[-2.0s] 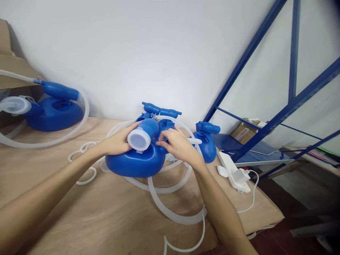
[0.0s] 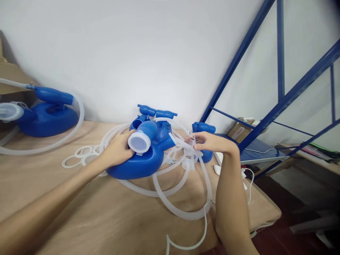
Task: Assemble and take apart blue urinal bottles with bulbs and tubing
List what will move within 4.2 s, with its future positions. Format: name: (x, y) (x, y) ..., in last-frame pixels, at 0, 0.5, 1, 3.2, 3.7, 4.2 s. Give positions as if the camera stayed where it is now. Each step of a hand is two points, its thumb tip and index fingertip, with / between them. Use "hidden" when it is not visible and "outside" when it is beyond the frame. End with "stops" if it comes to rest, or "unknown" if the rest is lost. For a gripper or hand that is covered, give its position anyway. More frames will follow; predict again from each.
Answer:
blue urinal bottle with bulb: (138, 157) (137, 157) (138, 158) (145, 157) (139, 155) (139, 155)
translucent white lid with strap: (139, 142) (140, 139) (138, 141) hidden hidden (54, 192)
white collar ring: (140, 140) (140, 137) (141, 138) (142, 134) (137, 134) (132, 135)
left hand: (135, 147)/(140, 138) (139, 147)/(143, 132) (145, 150)/(148, 129) unknown
right hand: (188, 148)/(184, 144) (225, 154)/(184, 135) (180, 168)/(171, 131) (139, 148)/(142, 124) (137, 149)/(139, 125) (135, 145)/(136, 122)

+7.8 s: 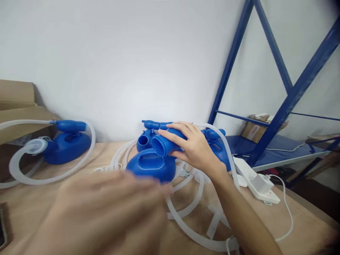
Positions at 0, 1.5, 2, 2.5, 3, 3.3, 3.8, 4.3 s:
blue urinal bottle with bulb: (153, 163) (149, 164) (148, 164) (150, 162) (150, 160) (149, 159) (146, 163) (147, 164)
translucent corrugated tube with funnel cap: (194, 236) (196, 244) (196, 245) (197, 245) (193, 241) stops
right hand: (165, 149)/(157, 132) (170, 132)/(168, 134) (156, 153)/(153, 133) (169, 140)/(181, 147) (162, 148)/(167, 136) (167, 144)/(169, 135) (168, 148)/(174, 149) (167, 143)/(176, 149)

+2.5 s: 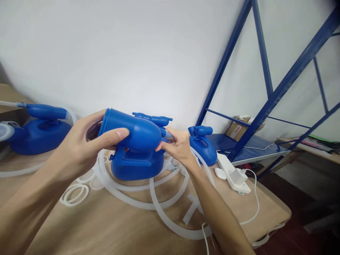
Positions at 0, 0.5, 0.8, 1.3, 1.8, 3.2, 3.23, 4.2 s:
blue urinal bottle with bulb: (138, 154) (139, 153) (138, 151) (135, 155) (136, 157) (137, 157) (137, 157) (75, 124)
thin white ring: hidden hidden hidden (164, 138) (166, 138) (168, 138) (171, 138) (130, 178)
left hand: (126, 128)/(117, 131) (140, 138)/(121, 135) (139, 136)/(123, 132) (142, 145)/(134, 128) (140, 148)/(137, 127) (141, 149)/(141, 131) (141, 149)/(140, 131) (79, 110)/(47, 80)
right hand: (160, 132)/(171, 140) (152, 141)/(158, 130) (157, 137)/(160, 129) (159, 141)/(164, 143) (157, 136)/(166, 143) (164, 130)/(171, 137) (166, 129)/(174, 136) (125, 190)/(133, 187)

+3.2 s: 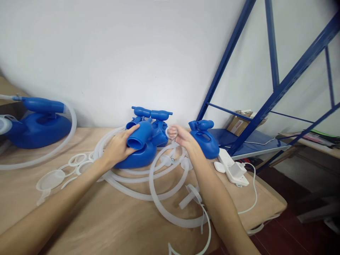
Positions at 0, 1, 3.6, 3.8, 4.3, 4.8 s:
blue urinal bottle with bulb: (137, 151) (69, 118) (94, 127) stops
blue urinal bottle with bulb: (40, 129) hidden hidden (138, 145) (152, 154) (152, 158)
translucent corrugated tube with funnel cap: (37, 161) (37, 161) hidden (135, 224) (143, 197) (130, 188)
thin white ring: (171, 132) (130, 171) (85, 183) stops
left hand: (140, 143)/(139, 125) (75, 102)/(39, 70) unknown
right hand: (166, 123)/(173, 130) (125, 183)/(132, 180) (149, 132)/(172, 69) (175, 156)/(175, 88) (164, 158)/(163, 131) (161, 159)/(161, 132)

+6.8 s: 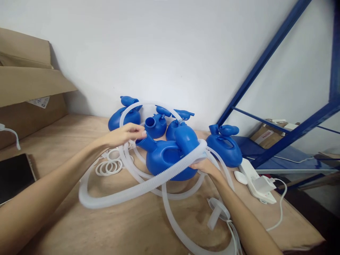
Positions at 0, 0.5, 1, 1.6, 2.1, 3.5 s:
translucent corrugated tube with funnel cap: (146, 187) (151, 192) (134, 174) (144, 168) (140, 160) (138, 161)
left hand: (150, 133)/(134, 137) (119, 154)/(112, 154) unknown

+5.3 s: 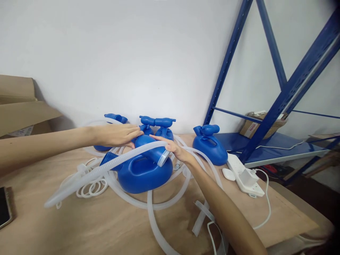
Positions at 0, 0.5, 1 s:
translucent corrugated tube with funnel cap: (109, 166) (102, 143) (95, 142)
right hand: (163, 146)/(148, 135) (168, 136)/(152, 137) (152, 145)/(154, 124)

